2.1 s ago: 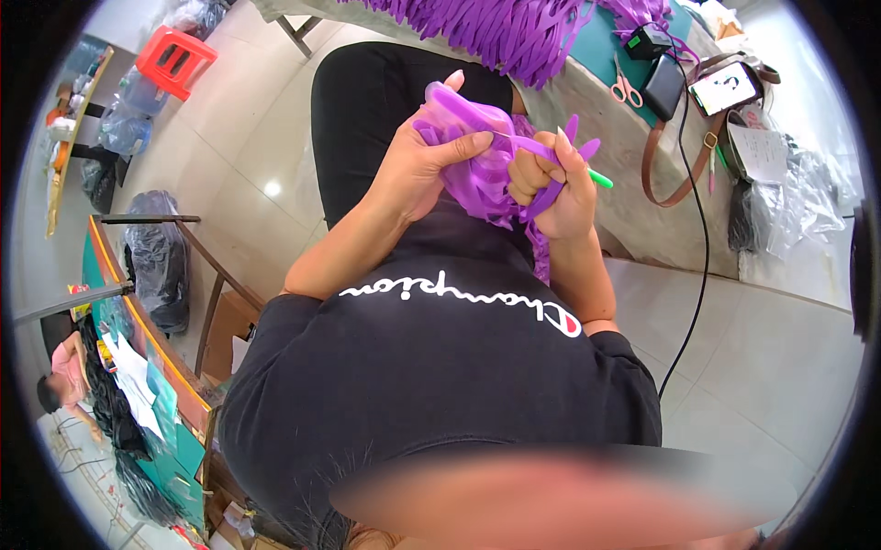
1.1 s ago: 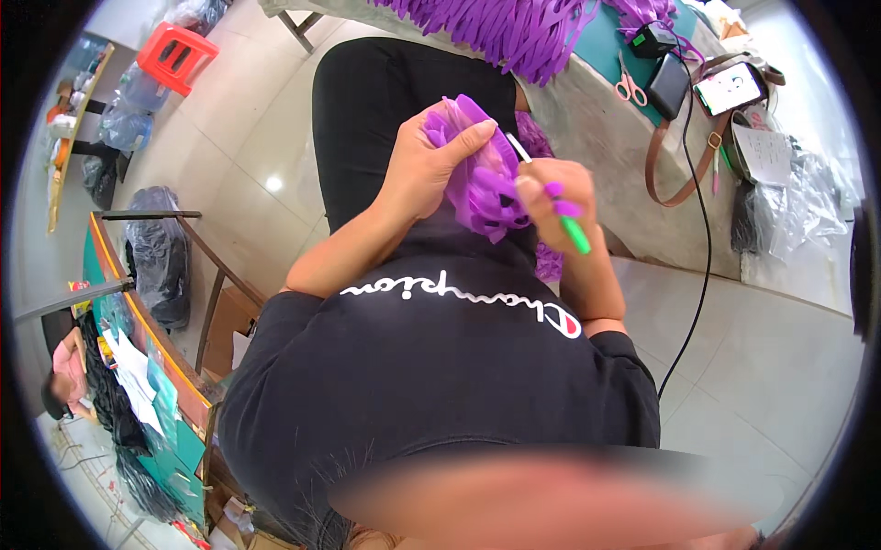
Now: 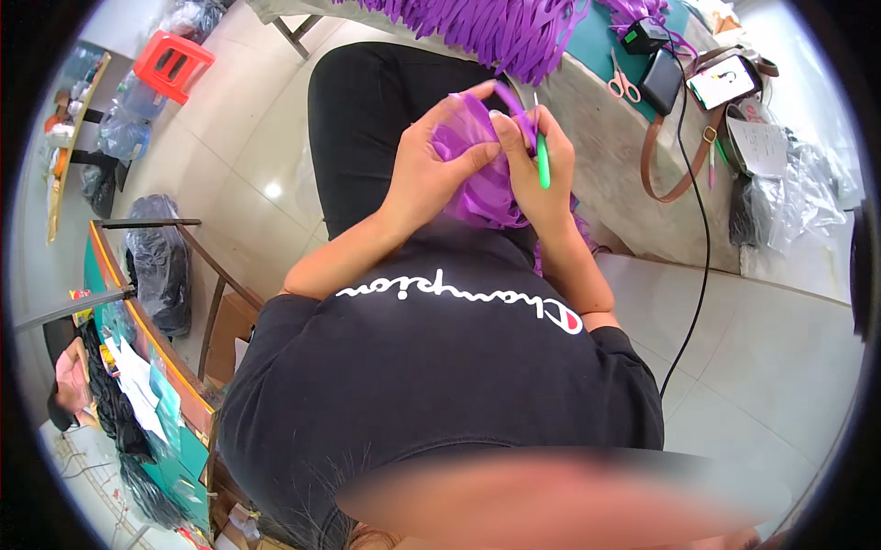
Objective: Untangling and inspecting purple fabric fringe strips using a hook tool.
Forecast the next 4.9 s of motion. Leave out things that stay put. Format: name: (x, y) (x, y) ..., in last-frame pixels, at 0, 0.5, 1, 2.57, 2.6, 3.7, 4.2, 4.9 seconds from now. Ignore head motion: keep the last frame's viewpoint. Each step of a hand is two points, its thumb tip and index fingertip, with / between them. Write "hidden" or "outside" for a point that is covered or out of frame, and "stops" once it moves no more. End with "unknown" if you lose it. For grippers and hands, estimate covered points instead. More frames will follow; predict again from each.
purple fabric fringe strips: (482, 168) (510, 176) (514, 141) (476, 185) (475, 185) (487, 186) (486, 181) (515, 157)
green-handled hook tool: (541, 144) (625, 145) hidden (562, 196) (552, 200) (603, 134) (536, 135) (562, 146)
left hand: (500, 143)/(491, 103) (487, 140)/(467, 67) (385, 77)/(391, 53) (480, 123)/(485, 123) (481, 124)/(484, 123) (485, 130)/(491, 126) (505, 157)/(499, 126) (432, 96)/(432, 71)
right hand: (500, 120)/(510, 139) (601, 114)/(604, 126) (788, 216)/(765, 234) (546, 180)/(549, 202) (534, 185)/(542, 203) (608, 110)/(586, 153) (528, 93)/(508, 115) (762, 166)/(737, 189)

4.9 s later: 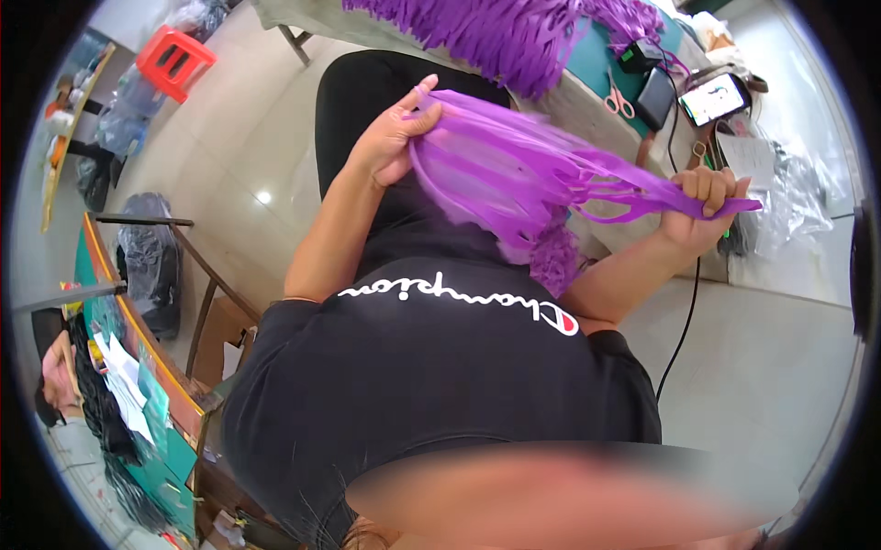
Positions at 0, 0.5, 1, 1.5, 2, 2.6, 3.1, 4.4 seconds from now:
purple fabric fringe strips: (520, 172) (490, 182) (488, 181) (510, 183) (487, 198) (482, 196) (489, 198) (490, 188)
green-handled hook tool: (565, 163) (586, 173) (570, 191) (617, 157) (557, 218) (541, 221) (570, 189) (530, 146)
left hand: (444, 110)/(444, 86) (499, 160)/(480, 94) (503, 162)/(470, 84) (500, 190)/(496, 117) (497, 150)/(501, 148) (495, 143)/(495, 146) (486, 140)/(487, 146) (492, 169)/(496, 120)
right hand: (749, 184)/(725, 205) (607, 138)/(586, 190) (587, 156)/(564, 205) (617, 122)/(596, 147) (540, 210)/(544, 219) (503, 212)/(521, 220) (544, 168)/(540, 199) (524, 112)/(504, 130)

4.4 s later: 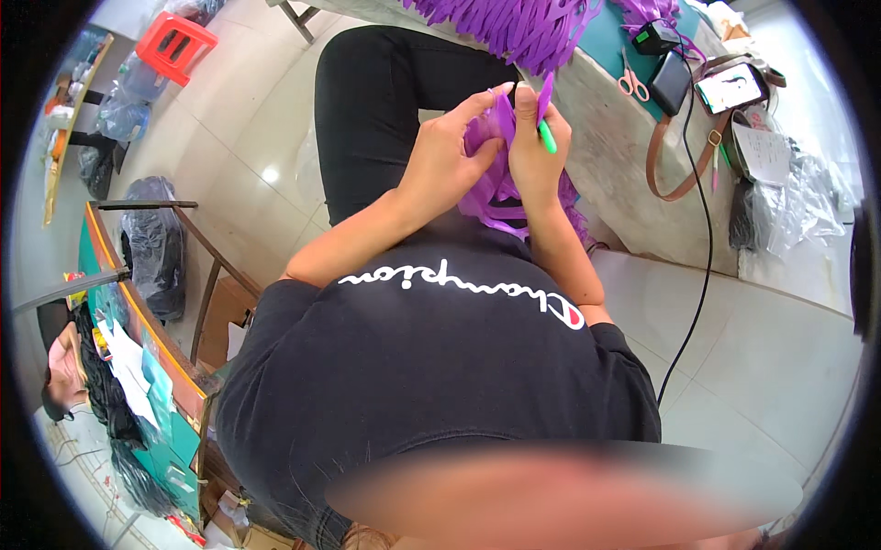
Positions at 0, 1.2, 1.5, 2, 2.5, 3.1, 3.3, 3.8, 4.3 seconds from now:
purple fabric fringe strips: (496, 165) (470, 154) (430, 146) (428, 165) (423, 165) (426, 161) (418, 157) (417, 157) (434, 160)
green-handled hook tool: (538, 121) (608, 101) (353, 207) (486, 120) (491, 121) (531, 78) (478, 155) (459, 135) (515, 137)
left hand: (498, 145)/(502, 94) (426, 92)/(440, 50) (407, 106)/(418, 100) (429, 131)/(431, 113) (428, 129)/(426, 106) (427, 131)/(429, 131) (413, 113)/(413, 116) (409, 111)/(407, 111) (418, 130)/(424, 101)
right hand: (531, 85)/(510, 104) (631, 101)/(591, 113) (329, 230)/(332, 188) (465, 121)/(460, 117) (470, 119)/(464, 116) (511, 81)/(501, 84) (452, 138)/(453, 129) (450, 136)/(448, 131) (472, 129)/(504, 131)

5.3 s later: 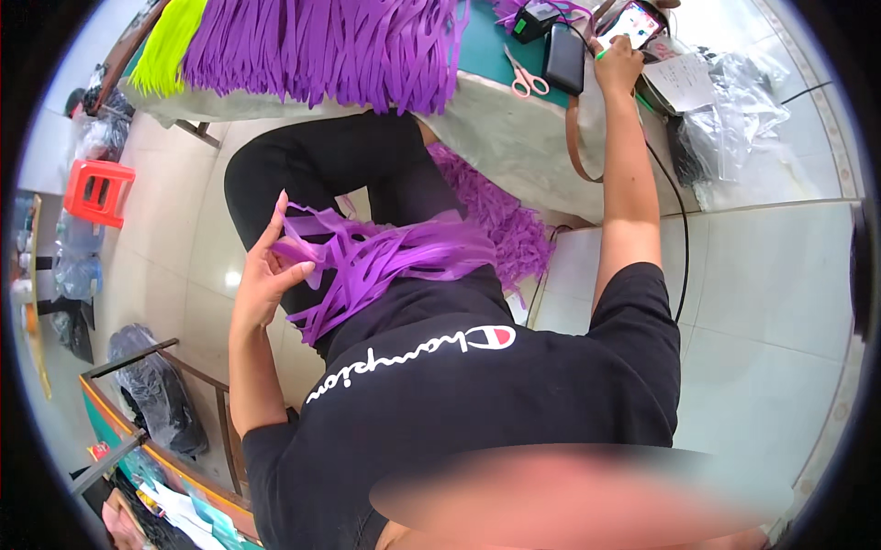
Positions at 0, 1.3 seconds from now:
purple fabric fringe strips: (361, 261) (328, 254)
green-handled hook tool: (603, 54) (358, 209)
left hand: (317, 267)/(285, 195) (311, 239)/(258, 189)
right hand: (597, 39)/(619, 40) (330, 222)/(331, 219)

